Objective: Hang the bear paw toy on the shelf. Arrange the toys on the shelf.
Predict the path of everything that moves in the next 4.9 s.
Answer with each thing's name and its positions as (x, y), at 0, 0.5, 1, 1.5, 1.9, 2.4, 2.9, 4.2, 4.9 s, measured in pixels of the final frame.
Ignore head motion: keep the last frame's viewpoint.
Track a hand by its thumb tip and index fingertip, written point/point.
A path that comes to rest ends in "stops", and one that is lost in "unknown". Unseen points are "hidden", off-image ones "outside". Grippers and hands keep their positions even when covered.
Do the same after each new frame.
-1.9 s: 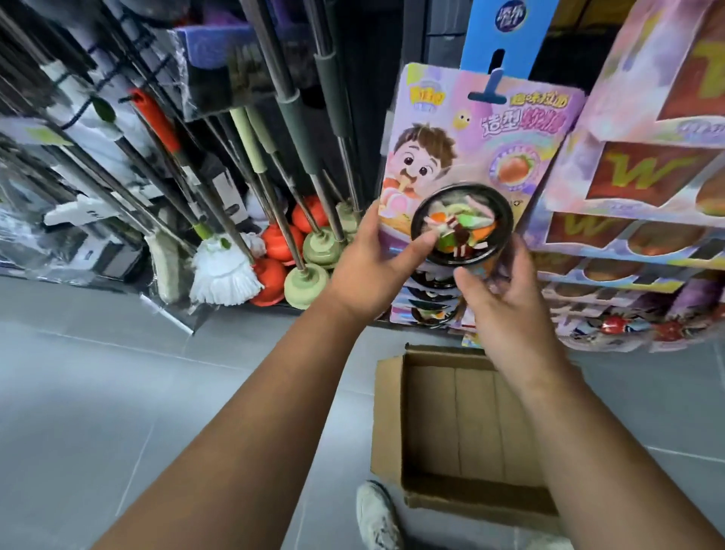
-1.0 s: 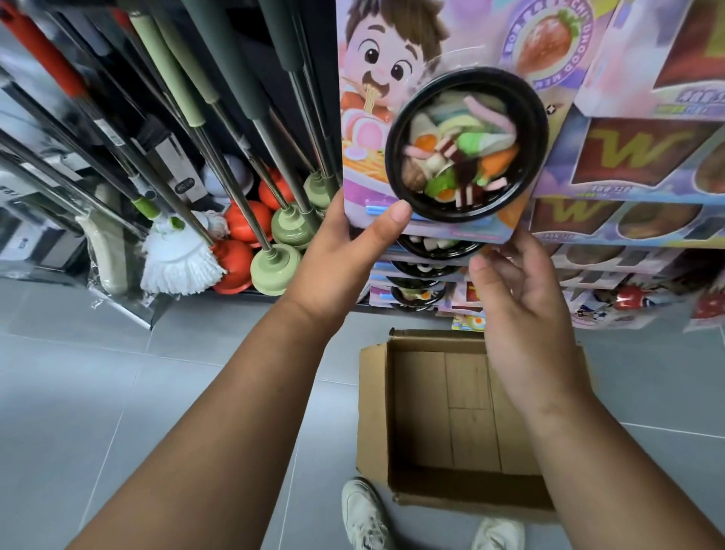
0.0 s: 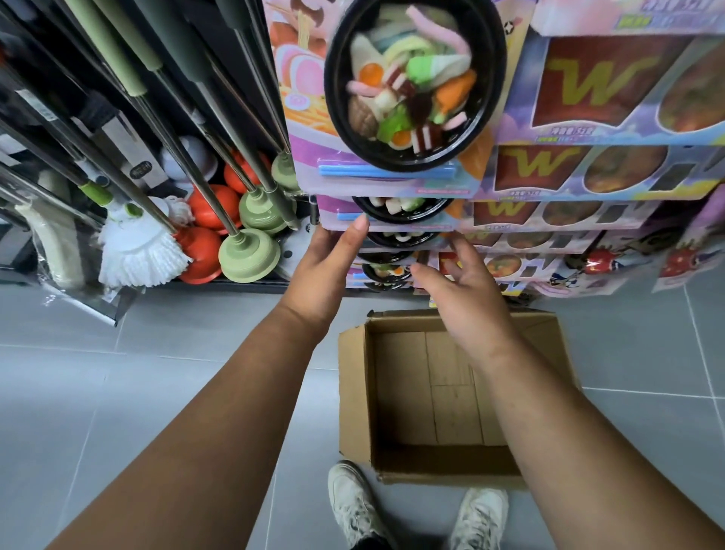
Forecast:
left hand: (361, 226)/(361, 220) (377, 236)/(345, 221) (381, 254)/(364, 247) (381, 266)/(366, 254) (388, 255)/(362, 229) (387, 275)/(354, 221) (416, 323)/(380, 257) (479, 364)/(485, 322) (438, 328)/(475, 332)
right hand: (407, 265)/(422, 226) (406, 273)/(423, 241) (407, 280)/(425, 247) (397, 285)/(419, 249) (403, 281)/(416, 251) (396, 273)/(428, 227) (442, 331)/(488, 268) (486, 448)/(523, 450) (474, 487)/(513, 463)

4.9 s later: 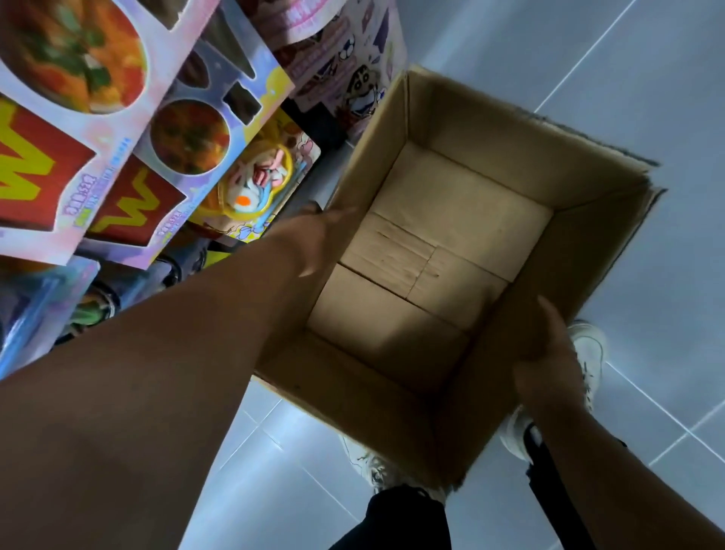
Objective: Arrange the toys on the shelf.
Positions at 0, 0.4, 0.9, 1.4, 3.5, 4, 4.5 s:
open brown cardboard box: (425, 278) (452, 275) outside hidden hidden hidden hidden
left hand: (305, 249)/(351, 200) (322, 247)/(376, 171) unknown
right hand: (524, 373)/(539, 296) (611, 365)/(629, 280) unknown

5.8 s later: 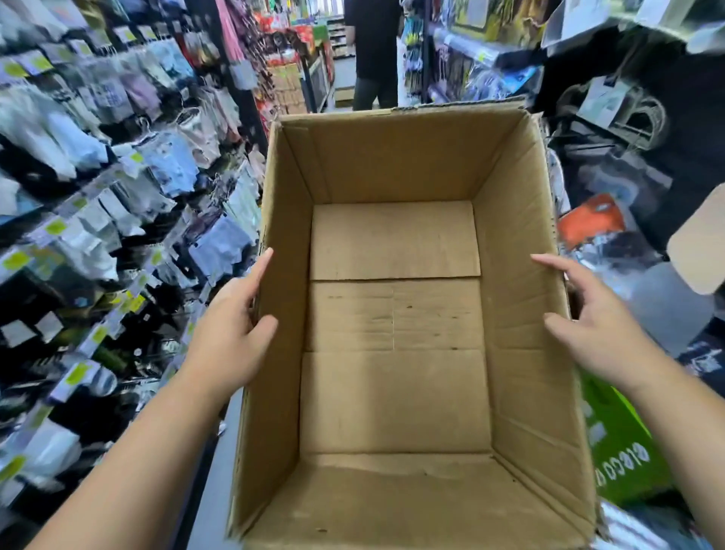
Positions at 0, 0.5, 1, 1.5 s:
open brown cardboard box: (402, 329) (399, 244) (385, 252) (394, 314)
left hand: (266, 315)/(267, 247) (318, 235)/(319, 197) (335, 254)/(342, 230) (358, 314)/(360, 298)
right hand: (545, 324)/(525, 262) (481, 231)/(463, 198) (433, 258)/(426, 237) (431, 318)/(426, 301)

